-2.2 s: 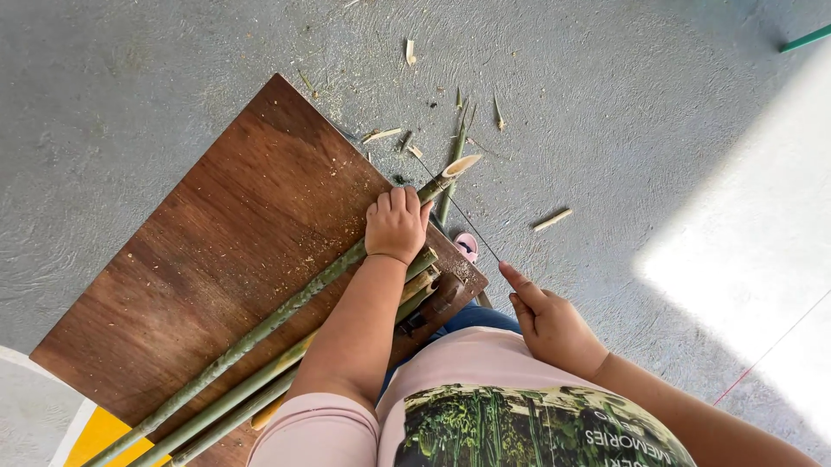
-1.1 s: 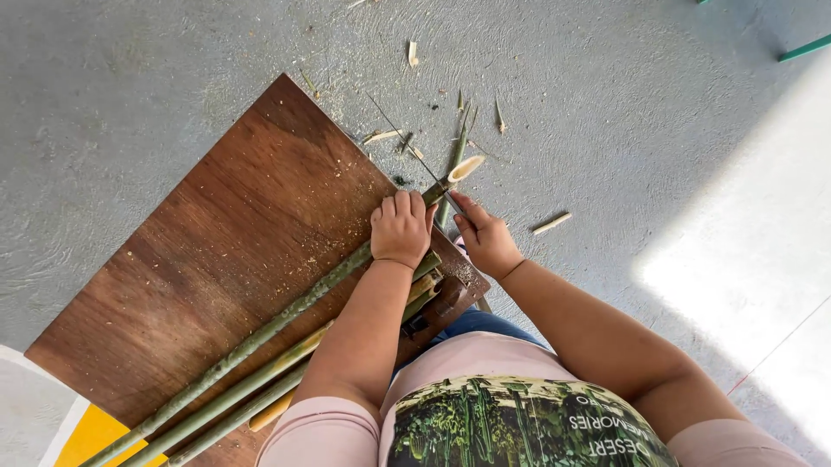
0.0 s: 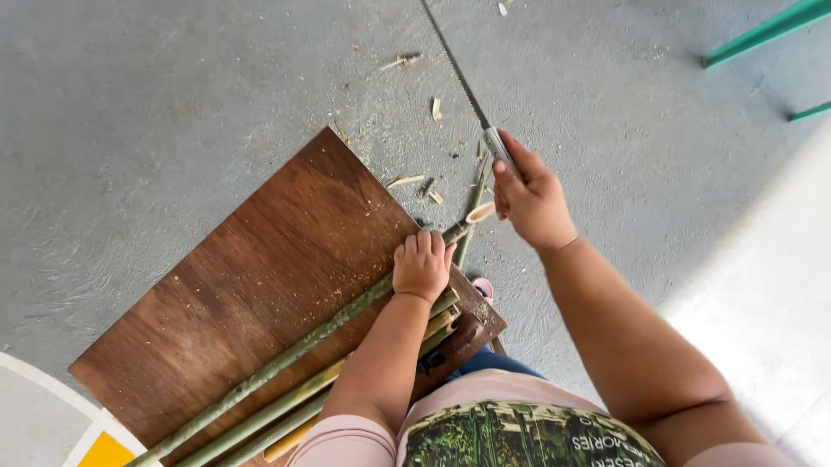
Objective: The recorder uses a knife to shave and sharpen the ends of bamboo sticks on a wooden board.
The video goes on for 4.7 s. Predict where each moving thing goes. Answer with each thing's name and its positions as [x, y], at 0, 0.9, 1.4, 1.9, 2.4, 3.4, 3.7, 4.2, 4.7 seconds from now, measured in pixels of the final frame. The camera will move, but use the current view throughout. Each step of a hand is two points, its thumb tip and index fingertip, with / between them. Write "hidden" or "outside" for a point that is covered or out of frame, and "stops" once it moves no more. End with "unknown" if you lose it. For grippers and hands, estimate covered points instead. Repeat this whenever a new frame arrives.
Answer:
long knife with grey handle: [473, 100] [517, 285] [500, 270] [459, 228] [464, 226] [454, 178] [434, 158] [413, 145] [493, 177]
right hand: [497, 171]/[494, 149] [560, 356]/[550, 317] [542, 325]/[527, 295] [490, 271]/[480, 246] [493, 276]/[498, 260] [444, 157]/[441, 173] [427, 125]/[430, 150] [413, 116]/[406, 131] [523, 246]/[489, 172]

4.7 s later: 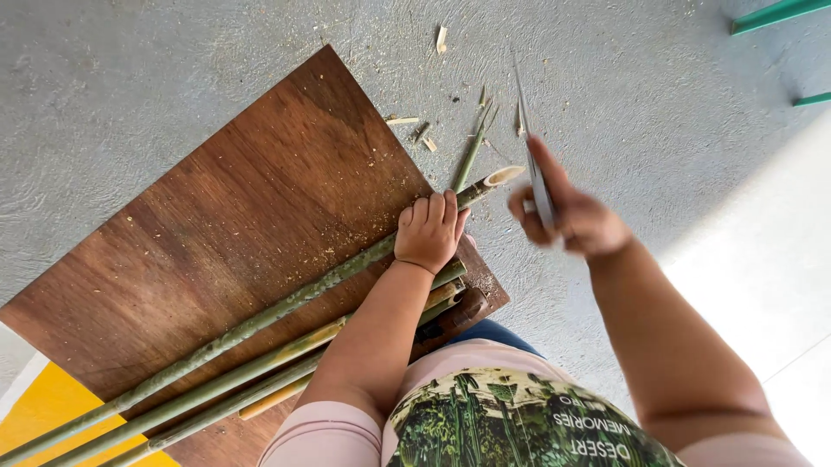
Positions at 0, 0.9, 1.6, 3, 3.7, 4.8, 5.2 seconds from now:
long knife with grey handle: [531, 149] [525, 202] [497, 242] [492, 224] [488, 216] [467, 192] [462, 184]
left hand: [464, 208]/[447, 190] [459, 206]/[444, 191] [460, 206]/[444, 189] [463, 216]/[450, 197] [462, 217]/[448, 201] [457, 222]/[442, 208] [455, 224]/[441, 208]
right hand: [554, 233]/[526, 143] [542, 269]/[546, 260] [528, 293]/[525, 288] [518, 274]/[517, 285] [513, 263]/[512, 277] [497, 247]/[498, 264] [489, 245]/[491, 258]

